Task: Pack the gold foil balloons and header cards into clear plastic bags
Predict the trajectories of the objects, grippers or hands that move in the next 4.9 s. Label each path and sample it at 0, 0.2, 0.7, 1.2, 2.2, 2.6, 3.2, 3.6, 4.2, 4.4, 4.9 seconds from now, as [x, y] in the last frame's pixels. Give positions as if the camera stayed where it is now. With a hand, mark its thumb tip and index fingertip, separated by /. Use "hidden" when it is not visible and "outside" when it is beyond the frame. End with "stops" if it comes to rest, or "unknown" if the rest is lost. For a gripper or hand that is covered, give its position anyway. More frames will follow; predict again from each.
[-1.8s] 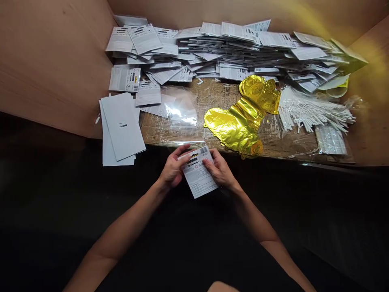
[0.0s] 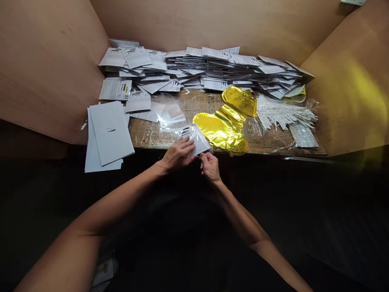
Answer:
white printed header card: [194, 140] [194, 137] [182, 131] [180, 133] [227, 34] [227, 34] hidden hidden hidden hidden hidden
clear plastic bag: [195, 142] [194, 139] [182, 133] [180, 133] [226, 35] [226, 35] hidden hidden hidden hidden hidden
gold foil balloon: [227, 120] [227, 120] [227, 120] [227, 120] [226, 121] [223, 122] [225, 119] [227, 118] [274, 76] [284, 52] [217, 124]
left hand: [196, 160]/[198, 151] [198, 150]/[199, 145] [192, 136]/[196, 135] [188, 144]/[191, 144] [186, 142]/[188, 138] [187, 143]/[188, 143] [229, 107]/[229, 101] [230, 106]/[222, 107] [205, 105]/[203, 100] [219, 92]/[219, 74] [212, 145]/[213, 147]
right hand: [201, 152]/[200, 160] [204, 150]/[205, 158] [196, 145]/[191, 147] [206, 153]/[207, 151] [233, 88]/[240, 90] [236, 105]/[236, 107] [235, 102]/[236, 108] [238, 104]/[240, 109] [304, 51]/[301, 55] [308, 36]/[307, 40] [220, 150]/[218, 150]

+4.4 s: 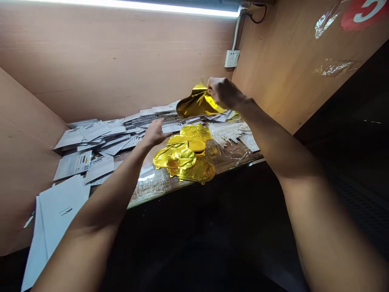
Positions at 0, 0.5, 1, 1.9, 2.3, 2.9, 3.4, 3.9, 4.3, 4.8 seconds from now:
gold foil balloon: [199, 102] [182, 161] [179, 171] [181, 174] [179, 164] [173, 163] [172, 218] [160, 216] [159, 235] [143, 224]
left hand: [173, 135]/[168, 124] [181, 182]/[184, 182] [176, 192]/[179, 192] [172, 196]/[177, 196] [175, 177]/[175, 169] [164, 168]/[165, 168] [167, 212]/[168, 207] [166, 220]/[161, 207] [158, 234]/[163, 236] [62, 219]/[47, 224]
right hand: [207, 92]/[209, 93] [190, 183]/[190, 184] [190, 186]/[189, 188] [194, 191]/[191, 192] [190, 168]/[191, 168] [183, 170]/[187, 171] [172, 209]/[170, 205] [162, 215]/[161, 205] [169, 221]/[165, 218] [154, 218]/[161, 220]

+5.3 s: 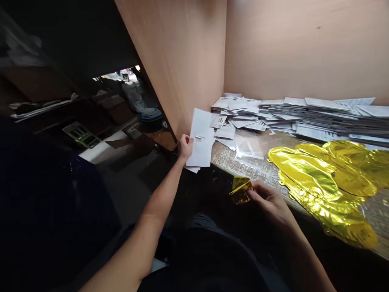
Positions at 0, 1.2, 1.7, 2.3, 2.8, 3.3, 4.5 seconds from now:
white printed header card: [200, 138] [269, 214] [284, 208] [271, 192] [274, 202] [286, 208] [266, 225]
clear plastic bag: hidden hidden hidden hidden [258, 150] [252, 143] [256, 172]
left hand: [193, 138]/[191, 140] [271, 198]/[260, 204] [282, 201]/[273, 192] [265, 183]/[264, 183] [272, 193]/[266, 187] [273, 153]/[268, 152] [253, 185]/[252, 184]
right hand: [248, 189]/[246, 191] [273, 204]/[270, 205] [335, 205]/[320, 208] outside [292, 199]/[289, 211] [301, 213]/[290, 210] [274, 219]/[271, 227]

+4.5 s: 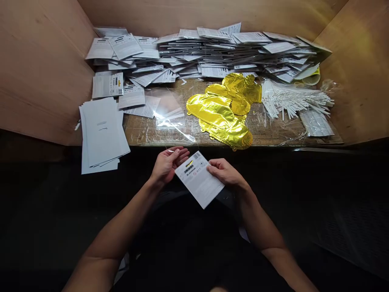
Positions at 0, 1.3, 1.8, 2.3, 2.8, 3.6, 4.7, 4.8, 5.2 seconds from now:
white printed header card: [199, 178] [193, 171] [194, 166] [194, 155] [196, 141] [193, 133] stops
clear plastic bag: [177, 136] [188, 157] [192, 163] [193, 156] [196, 143] [191, 135] [186, 134] stops
left hand: [182, 149]/[182, 148] [184, 155]/[182, 156] [179, 152]/[182, 152] [197, 157]/[198, 156] [199, 160]/[200, 148] [193, 146]/[193, 144] [185, 143]/[187, 148] [186, 146]/[188, 149] [184, 145]/[191, 141]
right hand: [205, 168]/[206, 174] [202, 166]/[203, 172] [199, 173]/[199, 182] [198, 162]/[201, 162] [201, 150]/[202, 158] [199, 151]/[197, 159] [204, 162]/[203, 152] [203, 156]/[202, 152] [196, 137]/[202, 137]

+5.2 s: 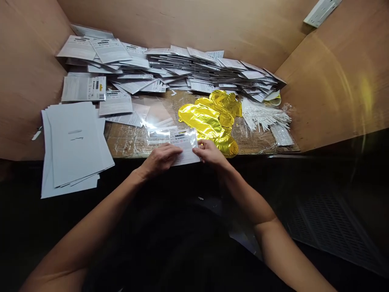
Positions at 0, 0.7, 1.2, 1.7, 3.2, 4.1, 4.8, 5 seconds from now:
gold foil balloon: [201, 118] [207, 123] [208, 106] [207, 90] [185, 90] [191, 142] [186, 138] [187, 143]
gold foil balloon: [219, 113] [219, 116] [214, 113] [216, 99] [233, 96] [255, 99] stops
left hand: [178, 156]/[184, 152] [192, 117]/[195, 116] [212, 93]/[207, 92] unknown
right hand: [190, 148]/[195, 147] [214, 112]/[216, 114] [226, 95]/[225, 98] [226, 75]/[228, 75] [248, 81]/[250, 85] [196, 159]/[193, 160] [193, 145]/[193, 147] [187, 144]/[191, 147]

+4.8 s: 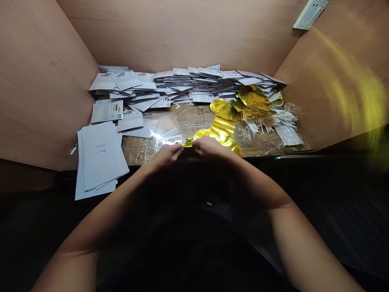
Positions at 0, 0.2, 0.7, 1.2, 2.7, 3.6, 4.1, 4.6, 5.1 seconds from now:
gold foil balloon: [189, 144] [189, 148] [194, 189] [188, 173] [165, 175] hidden hidden hidden hidden
white printed header card: [101, 152] [101, 152] [101, 152] [101, 152] [98, 142] [202, 181] [203, 170] [196, 166] [193, 174]
white straw: hidden hidden hidden hidden hidden hidden [266, 129] [218, 162] hidden
left hand: [181, 151]/[183, 153] [176, 149]/[174, 149] [183, 173]/[183, 175] [188, 177]/[185, 172] [91, 145]/[86, 152] [195, 164]/[190, 169] [204, 160]/[197, 156] [192, 156]/[191, 154] [192, 167]/[186, 163]
right hand: [196, 150]/[196, 152] [189, 149]/[193, 152] [195, 171]/[194, 171] [190, 177]/[185, 167] [169, 170]/[172, 170] [200, 168]/[199, 165] [268, 127]/[266, 131] [223, 169]/[228, 176] [201, 167]/[196, 173]

